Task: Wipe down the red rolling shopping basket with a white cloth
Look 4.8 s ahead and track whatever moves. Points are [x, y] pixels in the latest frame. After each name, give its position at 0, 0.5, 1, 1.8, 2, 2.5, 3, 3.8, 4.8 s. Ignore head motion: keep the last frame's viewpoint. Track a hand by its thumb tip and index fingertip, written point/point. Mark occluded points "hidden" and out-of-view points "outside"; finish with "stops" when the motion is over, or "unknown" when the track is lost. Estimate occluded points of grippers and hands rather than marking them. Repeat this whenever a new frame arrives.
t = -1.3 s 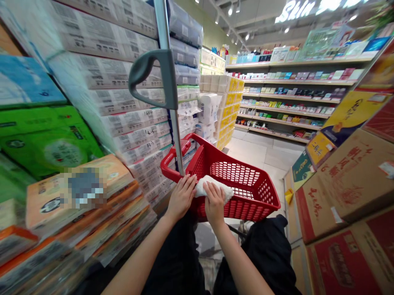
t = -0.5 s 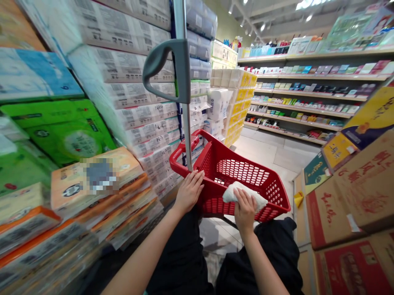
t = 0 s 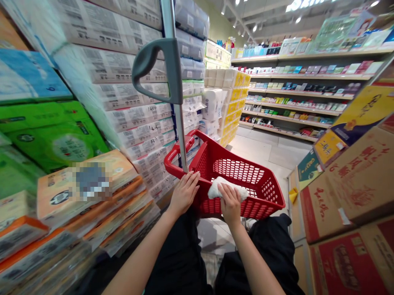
white cloth: [227, 190] [234, 192] [228, 190] [220, 186] [246, 196] [215, 185] [251, 197] [228, 190] [227, 189]
right hand: [225, 196]/[218, 185] [228, 198]/[223, 187] [225, 197]/[218, 185] [217, 194]/[210, 182] [242, 203]/[235, 191] [211, 192]/[204, 180] [245, 205]/[240, 193] [225, 197]/[219, 185] [224, 197]/[218, 185]

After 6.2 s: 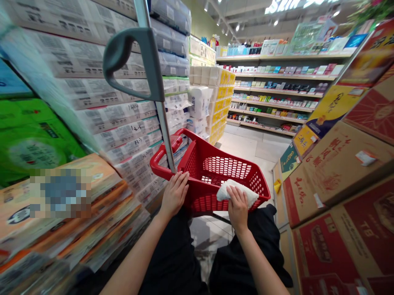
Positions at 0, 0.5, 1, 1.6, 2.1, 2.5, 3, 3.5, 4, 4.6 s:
red rolling shopping basket: [211, 172] [213, 171] [211, 172] [211, 173] [215, 167] [214, 163] [215, 165] [206, 166] [200, 169] [197, 169]
white cloth: [237, 193] [205, 184] [241, 194] [230, 191] [236, 189] [229, 182] [256, 199] [231, 193] [237, 202] [222, 197]
left hand: [187, 186]/[190, 173] [186, 186]/[190, 174] [187, 186]/[190, 173] [187, 186]/[191, 173] [190, 172]/[192, 163] [214, 180]/[215, 171] [219, 185]/[216, 174] [208, 191]/[208, 176] [191, 195]/[201, 178] [191, 198]/[201, 182]
right hand: [232, 199]/[226, 187] [201, 190]/[194, 179] [235, 199]/[230, 188] [227, 197]/[220, 186] [231, 194]/[225, 183] [222, 186]/[218, 176] [257, 210]/[249, 197] [227, 199]/[219, 188] [236, 210]/[227, 199] [217, 201]/[210, 191]

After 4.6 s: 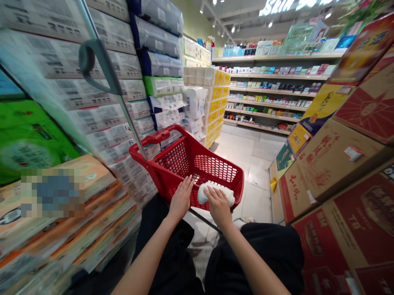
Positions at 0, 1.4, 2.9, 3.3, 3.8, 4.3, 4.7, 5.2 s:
white cloth: [215, 194] [220, 196] [228, 198] [213, 192] [238, 204] [209, 191] [241, 206] [212, 193]
left hand: [185, 196]/[195, 180] [184, 196]/[193, 179] [189, 193]/[194, 177] [191, 189]/[193, 177] stops
right hand: [211, 199]/[204, 189] [216, 201]/[209, 191] [226, 204]/[217, 195] [208, 198]/[200, 189] [239, 215]/[229, 204] [203, 195]/[197, 186] [242, 218]/[232, 207] [205, 196]/[199, 186]

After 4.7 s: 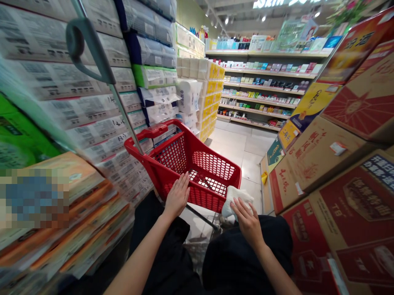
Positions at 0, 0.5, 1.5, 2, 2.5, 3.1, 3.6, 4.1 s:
white cloth: [237, 201] [208, 189] [206, 188] [226, 197] [215, 192] [230, 199] [211, 192] [226, 199]
right hand: [238, 212]/[229, 203] [201, 193]/[196, 183] [199, 191]/[193, 183] [226, 203]/[217, 194] [210, 195]/[202, 187] [229, 204]/[221, 196] [206, 193]/[199, 186] [225, 203]/[217, 195]

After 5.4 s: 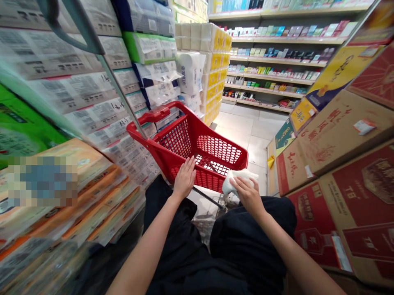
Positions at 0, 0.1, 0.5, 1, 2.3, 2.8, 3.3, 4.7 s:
red rolling shopping basket: [192, 147] [192, 147] [192, 146] [193, 147] [193, 146] [192, 147] [195, 146] [214, 160]
white cloth: [239, 181] [231, 179] [209, 170] [242, 181] [232, 178] [219, 174] [240, 179] [225, 207]
right hand: [237, 188]/[230, 180] [228, 183]/[221, 175] [204, 174]/[198, 167] [241, 190]/[232, 182] [229, 183]/[221, 176] [215, 178]/[207, 171] [239, 185]/[232, 180] [223, 214]/[213, 203]

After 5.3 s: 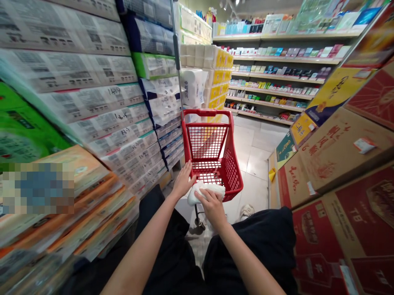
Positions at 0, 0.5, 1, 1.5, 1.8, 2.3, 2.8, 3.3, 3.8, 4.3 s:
white cloth: [206, 193] [238, 190] [225, 194] [230, 193] [238, 190] [213, 195] [237, 191] [212, 195] [238, 191] [205, 196]
left hand: [195, 176]/[193, 162] [196, 180]/[194, 166] [194, 198]/[198, 184] [193, 198]/[197, 184] [195, 196]/[198, 184] [191, 196]/[197, 184] [190, 196]/[198, 183] [189, 196]/[196, 184] [188, 197]/[196, 183] [183, 198]/[190, 184]
right hand: [201, 200]/[194, 193] [238, 197]/[230, 194] [221, 201]/[212, 196] [230, 200]/[220, 195] [238, 198]/[230, 193] [209, 202]/[200, 196] [235, 198]/[227, 192] [208, 203]/[199, 197] [237, 199]/[228, 193] [199, 204]/[191, 199]

